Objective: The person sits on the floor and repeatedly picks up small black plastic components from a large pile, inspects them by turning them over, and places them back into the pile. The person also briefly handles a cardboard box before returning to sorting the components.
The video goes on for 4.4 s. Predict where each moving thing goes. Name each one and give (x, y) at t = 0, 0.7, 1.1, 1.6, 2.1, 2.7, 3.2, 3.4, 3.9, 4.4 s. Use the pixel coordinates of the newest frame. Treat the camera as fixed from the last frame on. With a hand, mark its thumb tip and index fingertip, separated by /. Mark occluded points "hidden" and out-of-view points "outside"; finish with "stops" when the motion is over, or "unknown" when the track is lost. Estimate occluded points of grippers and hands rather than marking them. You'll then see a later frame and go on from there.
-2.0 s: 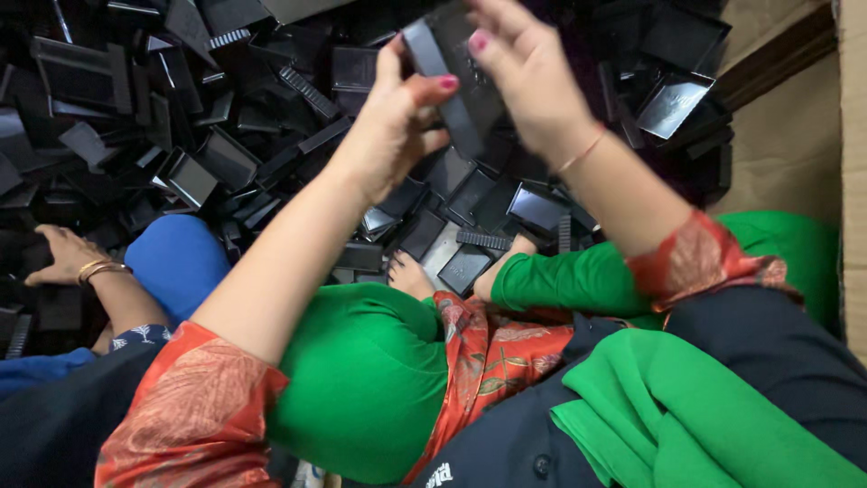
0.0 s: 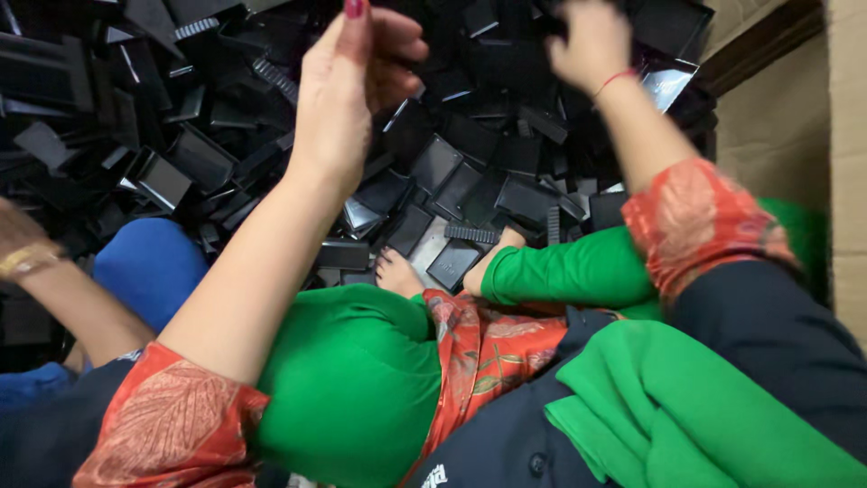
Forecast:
ribbed black plastic case half: hidden (432, 54) (435, 90) (414, 91) (400, 85) (409, 42) (430, 53) (409, 46) (411, 108) hidden
plain black plastic case half: hidden hidden hidden (493, 54) (457, 85) (483, 26) (465, 41) (433, 50) (427, 117) hidden
left hand: (348, 9)/(407, 34) (458, 118)/(390, 15) (468, 137)/(428, 22) (434, 79)/(382, 12) (380, 22)/(400, 0) (443, 69)/outside (466, 106)/outside (445, 85)/outside (392, 122)/(370, 41) (342, 23)/(411, 17)

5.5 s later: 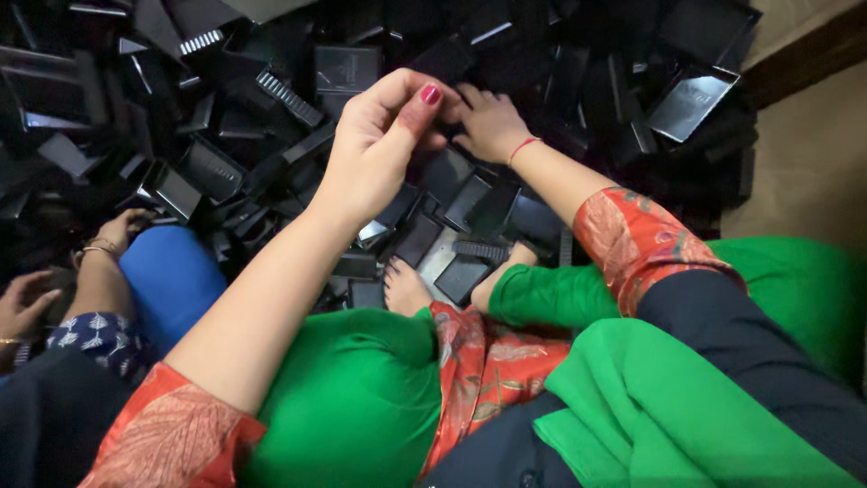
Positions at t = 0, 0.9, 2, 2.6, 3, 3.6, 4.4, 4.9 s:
ribbed black plastic case half: hidden hidden (456, 143) (388, 113) (396, 94) (416, 97) (447, 87) (473, 158)
plain black plastic case half: hidden hidden hidden hidden hidden hidden (468, 90) (458, 148)
left hand: (431, 93)/(451, 106) (446, 118)/(455, 123) (418, 97)/(456, 94) (347, 81)/(416, 103) (337, 62)/(423, 78) (412, 97)/(377, 7) (468, 123)/outside (551, 221)/(366, 70)
right hand: (452, 138)/(446, 92) (431, 127)/(422, 98) (442, 69)/(416, 58) (542, 44)/outside (471, 148)/(456, 100) (497, 165)/(486, 119) (499, 165)/(485, 50) (517, 165)/(519, 69)

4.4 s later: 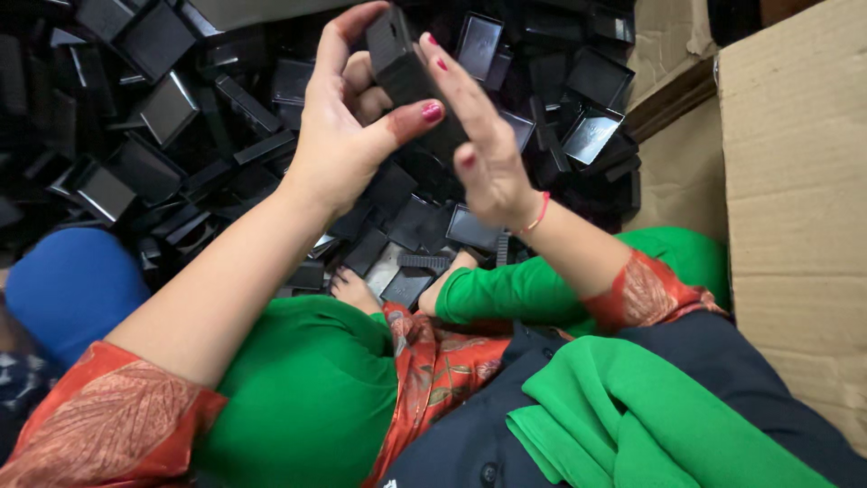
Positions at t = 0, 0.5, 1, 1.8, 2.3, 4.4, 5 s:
ribbed black plastic case half: (410, 88) (440, 128) hidden hidden hidden hidden hidden
plain black plastic case half: (428, 92) (429, 118) hidden hidden hidden hidden hidden
left hand: (427, 120)/(379, 11) (506, 146)/(376, 33) (387, 75)/(377, 33) (425, 173)/(425, 165) outside (484, 90)/(461, 49) (537, 83)/(538, 60)
right hand: (453, 151)/(443, 60) (468, 152)/(470, 73) (487, 85)/(493, 53) (443, 160)/(459, 109) (566, 58)/outside (635, 65)/(647, 44) (615, 72)/(617, 51)

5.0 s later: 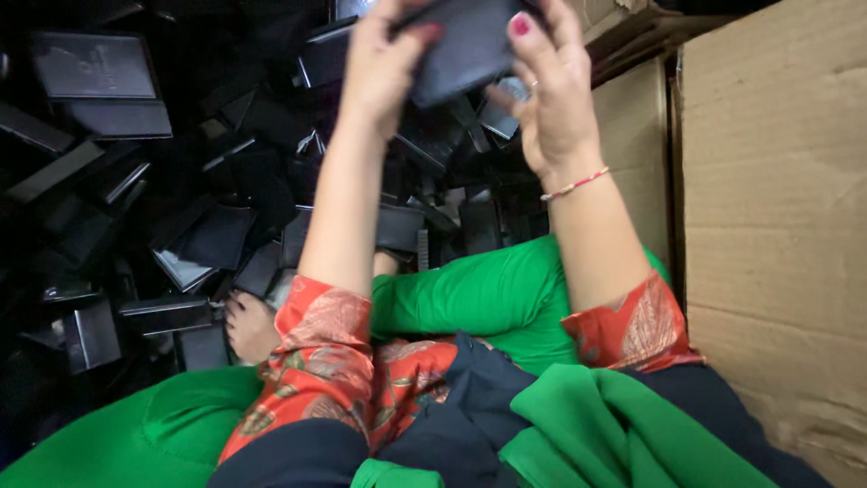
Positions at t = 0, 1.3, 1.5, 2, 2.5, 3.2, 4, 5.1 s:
ribbed black plastic case half: (467, 47) (478, 50) (514, 48) (518, 39) (538, 46) (494, 51) (483, 49) hidden
plain black plastic case half: hidden (417, 44) (477, 63) (494, 64) (478, 59) (450, 48) (460, 64) hidden
left hand: (435, 31)/outside (430, 42)/outside (468, 51)/(471, 7) (498, 47)/outside (481, 64)/outside (470, 78)/outside (464, 73)/outside outside
right hand: (525, 30)/outside (473, 80)/outside (490, 43)/outside (533, 54)/outside (543, 71)/outside (483, 87)/(496, 2) (511, 89)/(504, 13) (438, 108)/(434, 30)

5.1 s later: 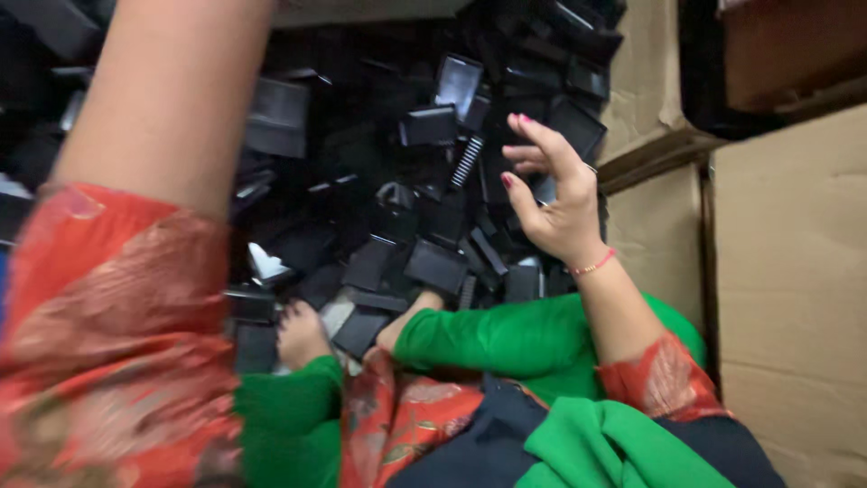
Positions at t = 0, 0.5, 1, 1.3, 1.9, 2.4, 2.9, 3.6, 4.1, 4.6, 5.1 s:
ribbed black plastic case half: hidden hidden hidden hidden hidden hidden (370, 167) (378, 205) (363, 247) (373, 228) (361, 237)
plain black plastic case half: hidden hidden hidden hidden hidden hidden hidden hidden (333, 242) (353, 236) (342, 243)
left hand: (454, 58)/(435, 16) (475, 300)/(496, 258) (481, 261)/(491, 236) (363, 180)/(348, 158) (246, 186)/(220, 170) (218, 199)/(184, 187) (200, 219)/(167, 202) (206, 211)/(197, 196) (330, 232)/(327, 198) (369, 249)/(358, 204) (362, 259)/(350, 211)
right hand: (510, 179)/(522, 123) (515, 181)/(507, 148) (534, 189)/(531, 162) (425, 203)/(415, 174) (300, 118)/(294, 88) (313, 103)/(307, 78) (376, 182)/(366, 148) (387, 206)/(378, 157) (359, 247)/(361, 200) (377, 251)/(375, 199) (370, 259)/(355, 213)

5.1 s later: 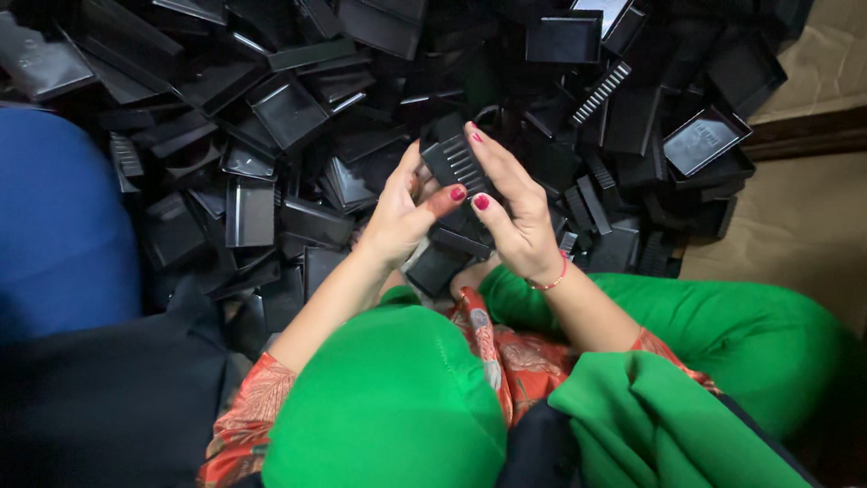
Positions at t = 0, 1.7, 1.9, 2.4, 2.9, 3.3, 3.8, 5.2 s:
plain black plastic case half: hidden hidden hidden (487, 126) (509, 119) (581, 118) (558, 104) hidden
ribbed black plastic case half: hidden hidden hidden hidden (403, 36) (506, 65) (473, 112) hidden
left hand: (462, 195)/(452, 133) (344, 152)/(328, 136) (355, 137)/(336, 98) (363, 124)/(339, 82) (405, 78)/(397, 40) (524, 128)/outside (505, 181)/(483, 42) (293, 69)/(313, 42)

